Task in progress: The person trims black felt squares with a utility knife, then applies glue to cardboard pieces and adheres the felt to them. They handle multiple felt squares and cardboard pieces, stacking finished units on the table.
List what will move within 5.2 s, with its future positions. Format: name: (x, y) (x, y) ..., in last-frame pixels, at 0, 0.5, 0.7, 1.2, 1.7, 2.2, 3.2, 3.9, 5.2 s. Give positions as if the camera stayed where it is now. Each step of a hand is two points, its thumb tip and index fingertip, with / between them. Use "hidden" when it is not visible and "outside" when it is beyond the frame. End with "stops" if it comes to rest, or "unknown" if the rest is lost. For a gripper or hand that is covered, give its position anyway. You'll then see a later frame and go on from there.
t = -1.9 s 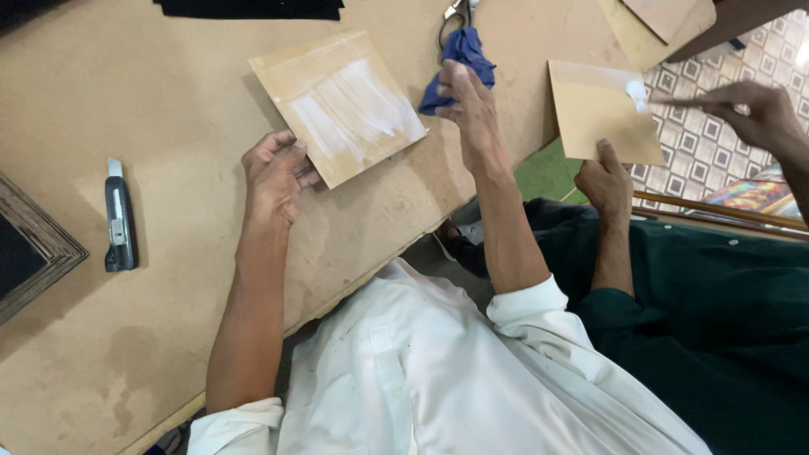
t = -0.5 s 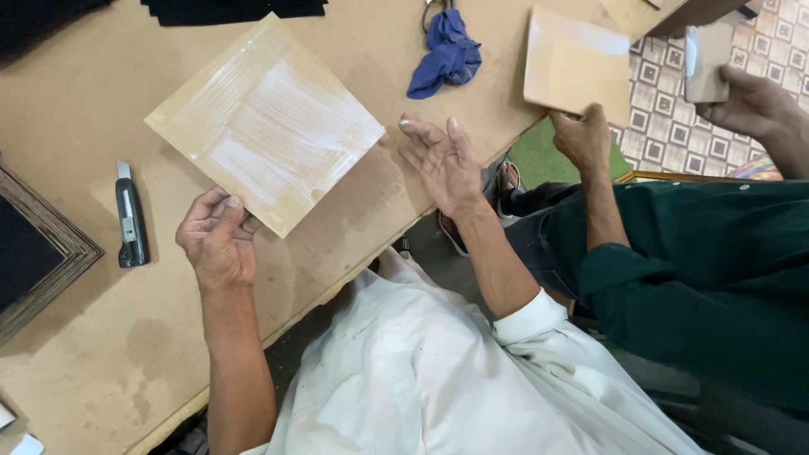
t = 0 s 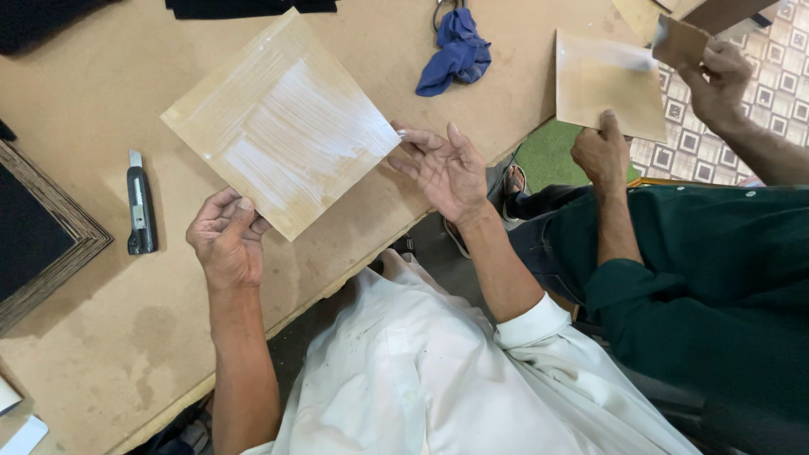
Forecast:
glue-coated cardboard square: (283, 124) (276, 126) (270, 122) (267, 121) (249, 126) (246, 140) (250, 142) (248, 132) (237, 123)
left hand: (247, 201)/(240, 189) (246, 206)/(242, 192) (246, 207)/(240, 193) (245, 200)/(239, 186) (239, 203)/(232, 192) (242, 209)/(238, 197) (244, 218)/(239, 203) (245, 212)/(244, 198) (232, 200)/(230, 188)
right hand: (456, 124)/(406, 134) (378, 200)/(404, 136) (367, 201)/(391, 138) (352, 265)/(344, 207) (336, 267)/(331, 209) (339, 298)/(333, 232) (318, 287)/(284, 243) (296, 292)/(276, 224) (292, 297)/(280, 210)

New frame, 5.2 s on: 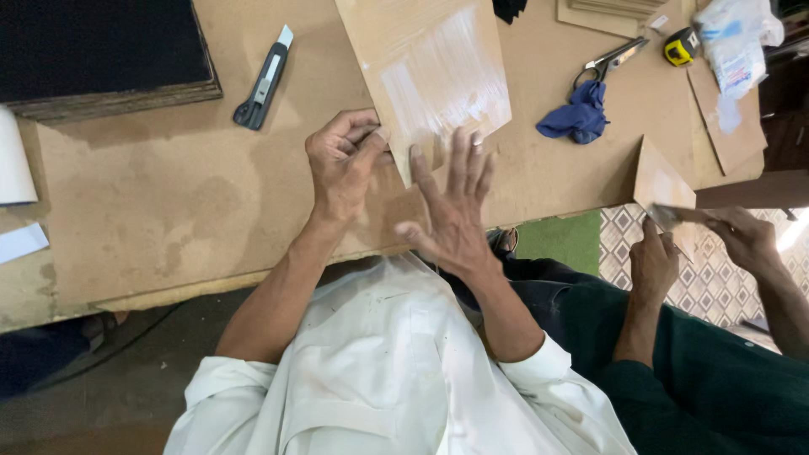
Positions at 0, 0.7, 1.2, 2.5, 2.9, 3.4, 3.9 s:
glue-coated cardboard square: (425, 71) (424, 72) (412, 71) (318, 205) (327, 204) stops
left hand: (383, 131)/(384, 120) (373, 126)/(373, 113) (364, 125)/(363, 112) (250, 234)/(258, 225) (453, 314)/(467, 286) (780, 419)/(808, 374) (514, 328)/(521, 301)
right hand: (396, 243)/(421, 163) (386, 275)/(406, 195) (397, 224)/(432, 182) (437, 277)/(459, 230) (465, 309)/(460, 283) (611, 222)/(607, 187) (547, 230)/(541, 198)

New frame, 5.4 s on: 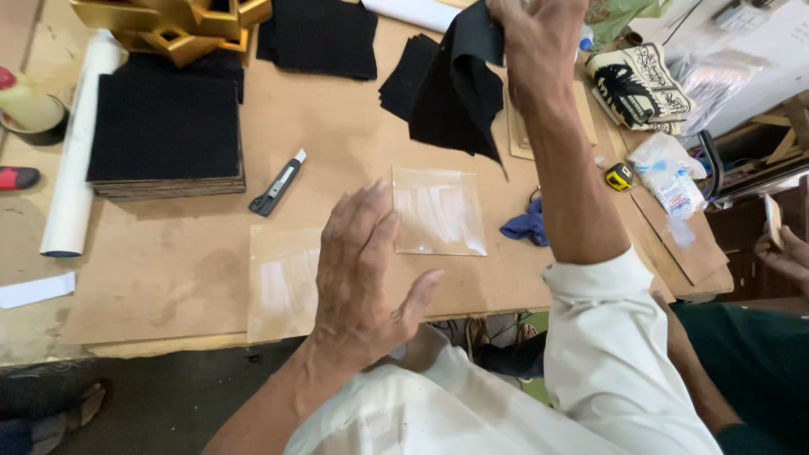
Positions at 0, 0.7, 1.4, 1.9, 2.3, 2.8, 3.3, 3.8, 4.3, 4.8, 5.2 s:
black felt square: (460, 88) outside outside (276, 382) (295, 290) (297, 272) (303, 267) (295, 275) (295, 275) (290, 282) (288, 286)
left hand: (439, 272)/(399, 211) (243, 295)/(170, 264) (140, 403)/(126, 396) (223, 345)/(219, 339) (253, 257)/(247, 258) (257, 232)/(248, 235) (258, 230)/(244, 232) (310, 259)/(301, 229) (235, 337)/(221, 342) (256, 337)/(246, 340) (252, 358)/(251, 341)
right hand: outside (292, 261)/(317, 193) (361, 361)/(363, 324) (390, 320)/(395, 288) (372, 255)/(379, 230) (369, 233)/(374, 213) (369, 231)/(377, 212) (381, 258)/(401, 222) (386, 317)/(408, 296) (397, 322)/(410, 296) (387, 326)/(388, 296)

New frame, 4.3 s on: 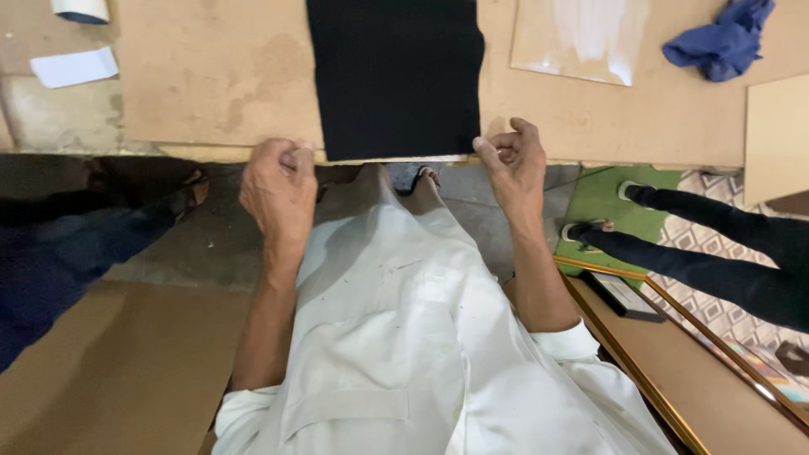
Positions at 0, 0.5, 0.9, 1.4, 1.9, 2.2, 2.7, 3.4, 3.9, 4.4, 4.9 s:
black felt square: (397, 76) (397, 83) (406, 89) (402, 84) (379, 67) (381, 67) (395, 78) (396, 91) stops
left hand: (311, 146)/(296, 150) (334, 149)/(322, 151) (333, 173)/(333, 154) (408, 178)/(399, 149) (392, 143)/(393, 120) (337, 147)/(339, 128) (326, 158)/(330, 147) (318, 169)/(323, 161) (312, 159)/(316, 172) (321, 151)/(323, 165) (320, 169)/(325, 176)
right hand: (480, 143)/(511, 120) (492, 151)/(516, 120) (482, 154)/(497, 118) (486, 145)/(490, 109) (495, 116)/(517, 67) (494, 118)/(515, 69) (492, 145)/(509, 103) (471, 172)/(475, 136) (462, 180)/(468, 148) (460, 170)/(462, 149) (462, 169)/(458, 152)

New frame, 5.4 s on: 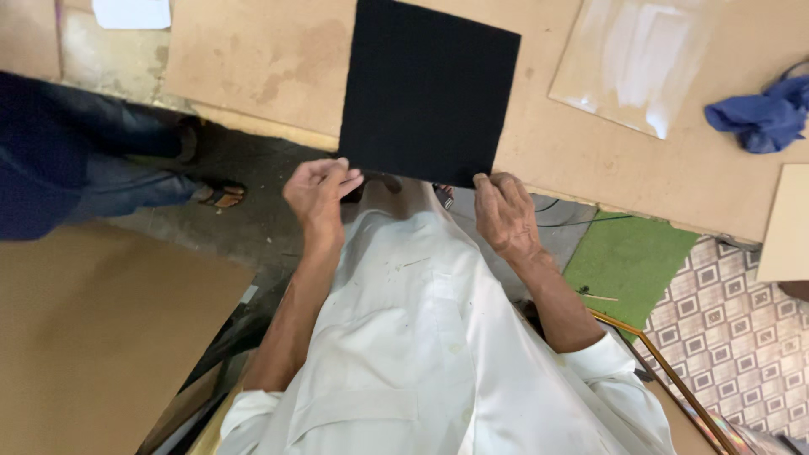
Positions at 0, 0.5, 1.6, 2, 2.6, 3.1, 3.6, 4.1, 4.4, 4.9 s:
left hand: (340, 162)/(337, 164) (489, 117)/(477, 55) (418, 49)/outside (480, 79)/(467, 17) (506, 113)/(526, 57) (505, 104)/(525, 44) (497, 139)/(499, 76) (488, 147)/(478, 84) (451, 124)/(428, 58) (391, 97)/(361, 33)
right hand: (481, 184)/(478, 170) (461, 206)/(479, 169) (468, 178)/(497, 137) (466, 188)/(497, 141) (480, 211)/(491, 209) (456, 183)/(468, 187) (489, 195)/(508, 194) (534, 212)/(551, 206) (522, 209)/(539, 203) (467, 182)/(490, 172)

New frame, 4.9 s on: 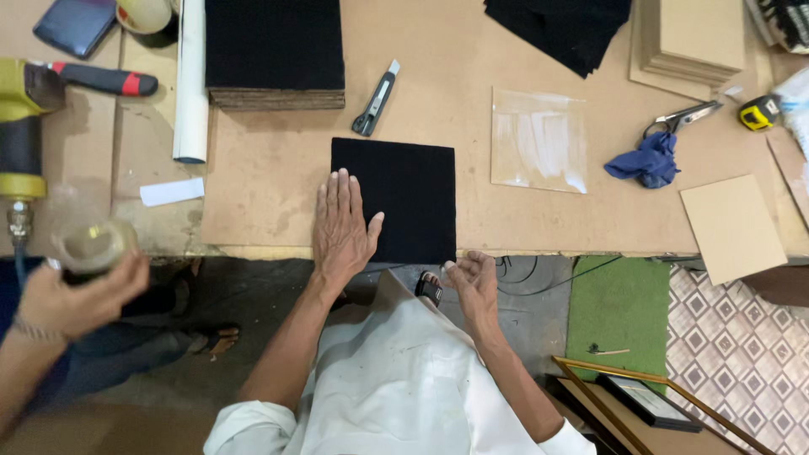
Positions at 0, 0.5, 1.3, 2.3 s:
black felt square: (393, 201) (411, 212) outside hidden
left hand: (380, 213)/(350, 176) (385, 222)/(359, 188) (383, 237)/(338, 222) (497, 175)/(486, 172)
right hand: (453, 263)/(468, 252) (462, 267)/(459, 253) outside (640, 185)/(613, 194)

